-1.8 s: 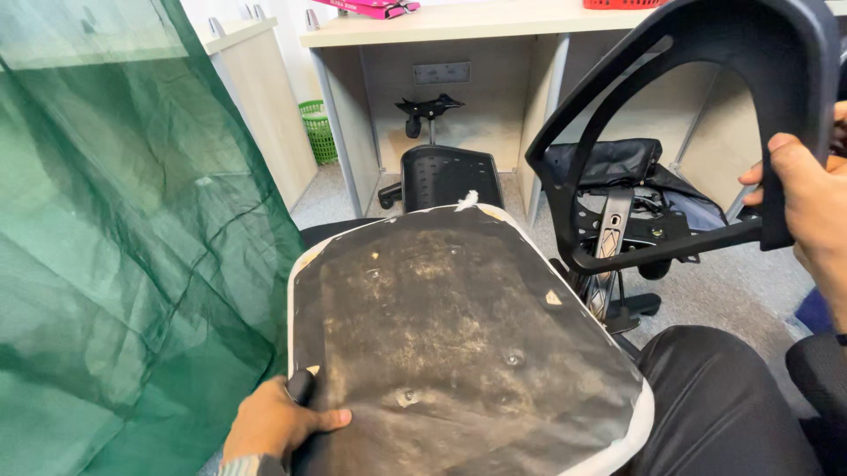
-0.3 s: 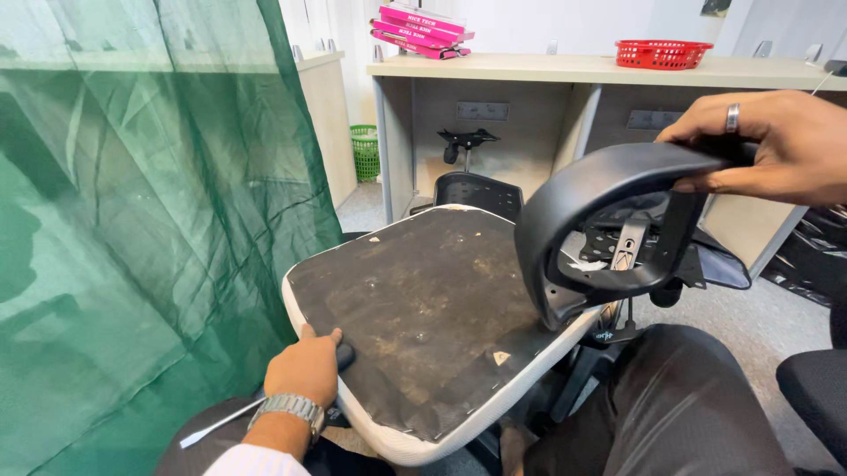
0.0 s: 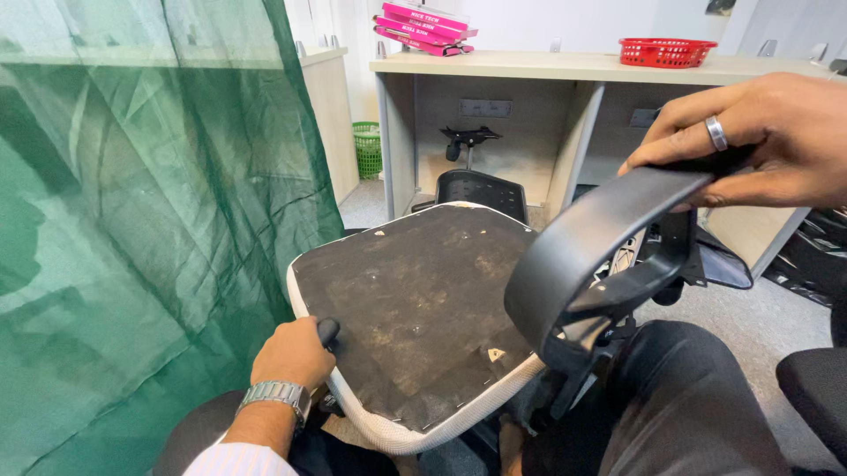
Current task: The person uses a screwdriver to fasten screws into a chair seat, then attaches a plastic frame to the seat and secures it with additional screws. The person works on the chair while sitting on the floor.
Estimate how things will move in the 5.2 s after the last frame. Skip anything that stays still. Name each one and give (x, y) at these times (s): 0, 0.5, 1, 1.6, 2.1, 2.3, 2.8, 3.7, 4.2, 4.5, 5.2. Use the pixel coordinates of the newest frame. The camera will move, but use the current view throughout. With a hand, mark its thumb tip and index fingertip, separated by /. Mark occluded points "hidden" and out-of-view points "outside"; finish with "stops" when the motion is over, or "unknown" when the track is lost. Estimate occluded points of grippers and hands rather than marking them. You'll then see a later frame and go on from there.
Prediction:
chair seat with black underside and white trim: (426, 311) (411, 294) (411, 294) (424, 285) (429, 283) (431, 280) (436, 282) (431, 272) stops
black plastic armrest frame: (602, 258) (519, 387) (509, 368) (486, 368) (481, 367) (465, 353) (447, 356) (468, 339) (495, 341) (495, 341) (497, 349)
black-handled screwdriver: (326, 333) (467, 367) (429, 400) (326, 315) (318, 301) (310, 291) (315, 272) (412, 327) (423, 326) stops
left hand: (325, 357)/(321, 334) (525, 404)/(488, 391) (478, 446)/(462, 406) (365, 312)/(336, 331) (356, 326)/(320, 314) (343, 316)/(316, 309) (343, 292)/(315, 283) (438, 372)/(413, 326) (446, 359)/(417, 323) (442, 353)/(417, 317) (437, 359)/(417, 322)
right hand: (691, 211)/(618, 172) (558, 378)/(480, 368) (566, 328)/(534, 247) (541, 327)/(504, 289) (529, 336)/(494, 302) (511, 345)/(478, 306) (489, 359)/(468, 322) (503, 352)/(485, 311) (584, 324)/(581, 315) (591, 351)/(576, 321) (607, 369)/(583, 332)

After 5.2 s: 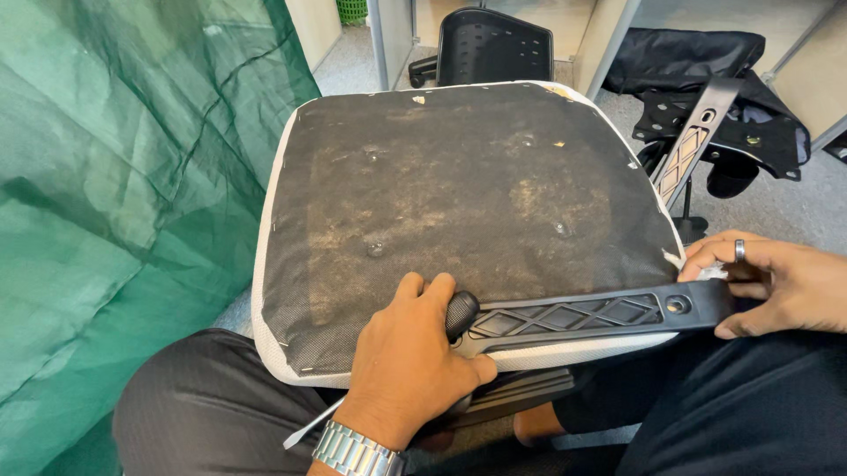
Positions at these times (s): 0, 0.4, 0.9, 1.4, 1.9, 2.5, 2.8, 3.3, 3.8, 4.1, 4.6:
chair seat with black underside and white trim: (461, 212) (461, 212) (461, 212) (468, 203) (467, 192) stops
black plastic armrest frame: (562, 320) (568, 320) (543, 318) (544, 293) (539, 286) (540, 282) (544, 295) (545, 296) (540, 303) stops
black-handled screwdriver: (458, 316) (458, 318) (343, 240) (413, 273) (280, 252) (294, 261) (438, 299) (420, 315) (421, 332) (429, 342) (424, 345)
left hand: (485, 367)/(450, 300) (480, 353)/(448, 291) (396, 262)/(344, 259) (444, 296)/(410, 282) (336, 271)/(269, 265) (342, 278)/(281, 272) (476, 352)/(428, 288) (462, 368)/(430, 279) (450, 368)/(431, 326) (451, 376)/(438, 334) (450, 370)/(436, 338)
right hand: (712, 336)/(680, 281) (699, 341)/(675, 284) (669, 334)/(668, 278) (653, 318)/(651, 267) (649, 319)/(656, 264) (648, 308)/(649, 255) (646, 305)/(652, 256) (653, 308)/(657, 264) (675, 320)/(664, 268) (680, 322)/(661, 274) (680, 328)/(661, 279)

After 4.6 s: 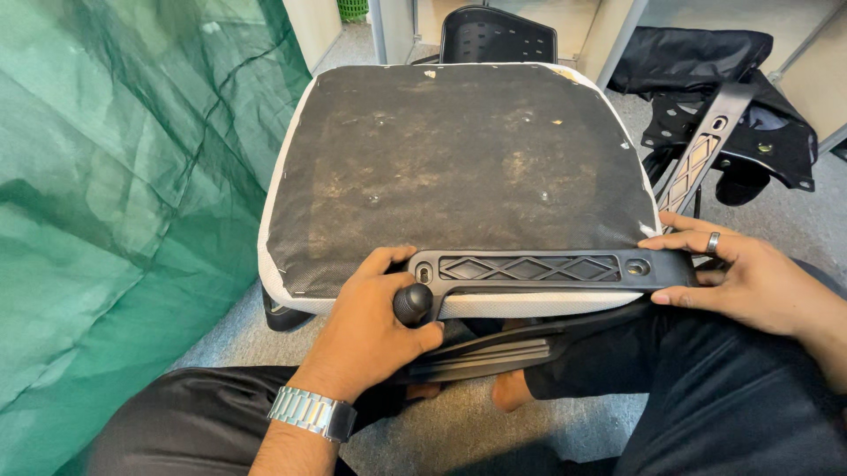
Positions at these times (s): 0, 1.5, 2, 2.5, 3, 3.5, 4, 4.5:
black plastic armrest frame: (529, 275) (557, 259) (548, 268) (533, 268) (540, 266) (543, 270) (551, 271) (554, 268)
black-handled screwdriver: (412, 305) (436, 299) (432, 296) (311, 246) (261, 232) (260, 235) (426, 291) (435, 299)
left hand: (436, 329)/(424, 300) (450, 325)/(425, 285) (447, 319)/(421, 276) (339, 238)/(316, 235) (307, 244)/(272, 254) (305, 247)/(271, 254) (464, 318)/(427, 290) (451, 326)/(432, 292)

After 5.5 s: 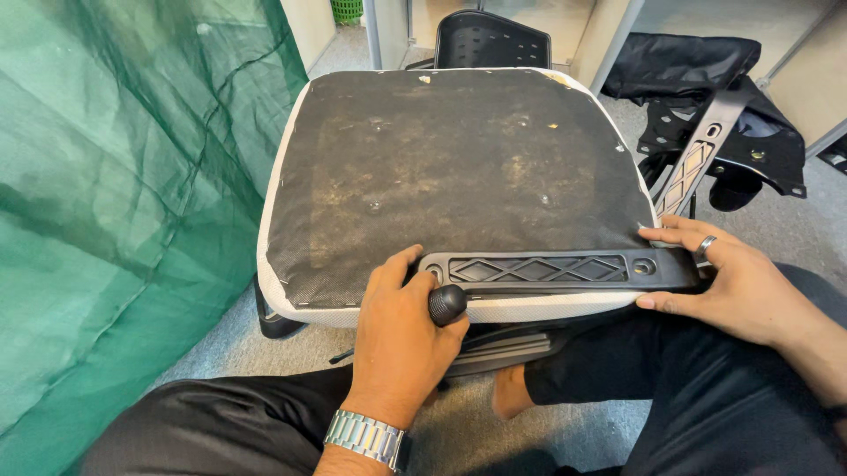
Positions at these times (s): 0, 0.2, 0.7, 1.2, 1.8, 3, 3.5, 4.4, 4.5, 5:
black plastic armrest frame: (536, 276) (537, 276) (532, 274) (462, 284) (462, 284) (462, 284) (462, 284) (462, 284) (462, 284) (458, 295)
black-handled screwdriver: (445, 305) (445, 304) (441, 301) (606, 301) outside outside (811, 252) (433, 231) (433, 229) (513, 294)
silver screw: hidden hidden hidden hidden hidden hidden outside (717, 263) (704, 269) (663, 270)
silver screw: hidden hidden hidden hidden hidden hidden outside (614, 226) (592, 224) (498, 215)
left hand: (460, 316)/(436, 286) (461, 309)/(437, 283) (467, 298)/(436, 290) (637, 301)/(597, 298) outside outside outside (496, 205)/(490, 188) (495, 212)/(489, 194) (612, 305)/(607, 254)
right hand: (641, 302)/(645, 235) (639, 303)/(643, 235) (664, 301)/(676, 221) (762, 307)/(777, 243) outside outside outside (737, 249)/(730, 238) (720, 257)/(715, 247) (680, 271)/(683, 262)

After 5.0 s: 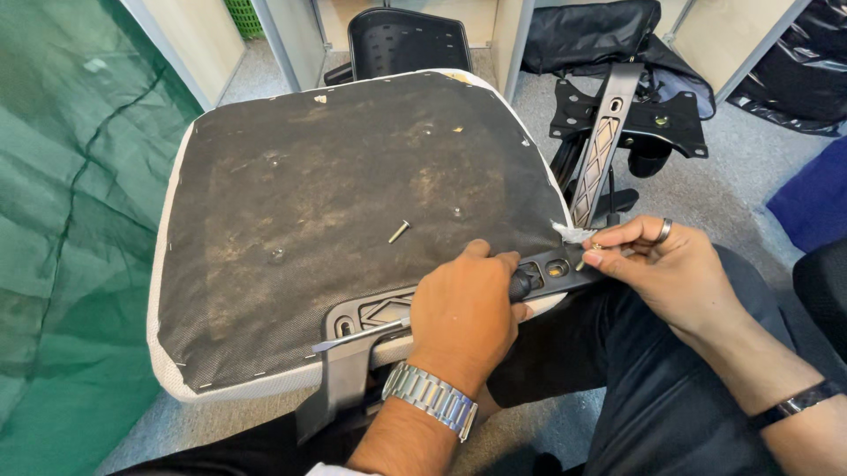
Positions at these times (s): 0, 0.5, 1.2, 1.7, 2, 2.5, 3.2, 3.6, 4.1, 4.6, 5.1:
black plastic armrest frame: (404, 309) (406, 308) (426, 297) (428, 291) (429, 288) (430, 289) (429, 286) (431, 285) (431, 280) (429, 279) (475, 271)
black-handled screwdriver: (430, 317) (426, 316) (431, 317) (437, 316) (436, 313) (437, 313) (435, 313) (437, 313) (438, 308) (436, 307) (264, 407)
silver screw: (585, 259) (567, 263) (553, 270) (550, 268) (545, 265) (552, 270) (555, 262) (555, 265) (559, 261) (557, 261) hidden
left hand: (529, 313)/(519, 259) (528, 323)/(515, 267) (507, 310)/(510, 272) (503, 299)/(507, 281) (503, 301)/(507, 280) (502, 301)/(505, 280) (502, 295)/(506, 280) (502, 297)/(506, 279) (504, 295)/(506, 279) (510, 306)/(504, 277) (365, 323)/(332, 306)
right hand: (601, 257)/(601, 248) (581, 261)/(581, 249) (562, 272)/(570, 261) (568, 271)/(565, 249) (556, 266)/(556, 251) (565, 265)/(561, 248) (560, 266)/(580, 255) (566, 264)/(565, 245) (574, 264)/(573, 241) (566, 261)/(576, 249) (496, 228)/(499, 214)

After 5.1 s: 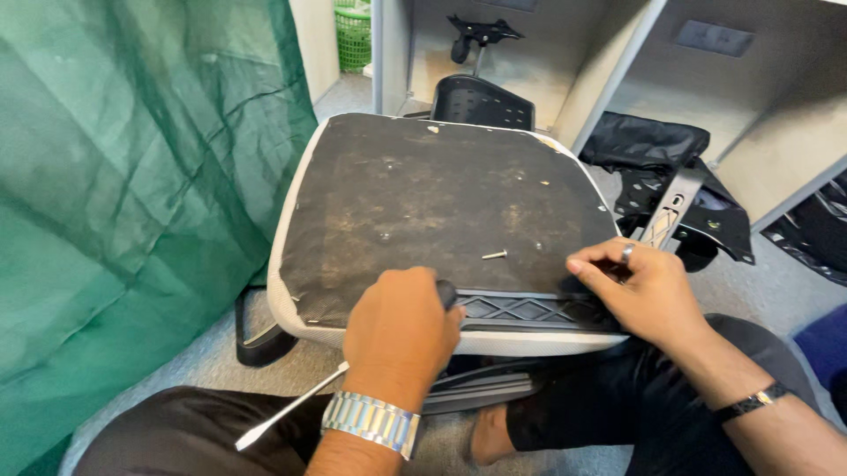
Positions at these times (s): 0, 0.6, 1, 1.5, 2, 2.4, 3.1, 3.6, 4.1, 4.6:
black plastic armrest frame: (523, 313) (496, 304) (498, 306) (491, 301) (485, 313) (481, 325) (481, 326) (484, 325) (569, 313) (500, 307)
black-handled screwdriver: (355, 362) (369, 381) (366, 379) (370, 371) (371, 370) (374, 371) (374, 373) stops
silver screw: (494, 255) (494, 259) (499, 248) (473, 263) (450, 285) (438, 296) stops
left hand: (461, 313)/(432, 293) (453, 365)/(416, 305) (460, 364)/(417, 288) (460, 345)/(429, 291) (456, 340)/(428, 292) (460, 345)/(433, 297) stops
right hand: (577, 269)/(578, 259) (502, 261)/(506, 256) (506, 253)/(507, 253) (480, 266)/(481, 253) (457, 278)/(463, 267) (449, 297)/(447, 287) (452, 302)/(447, 291) (449, 302)/(444, 283) (452, 300)/(457, 287) (523, 278)/(525, 261)

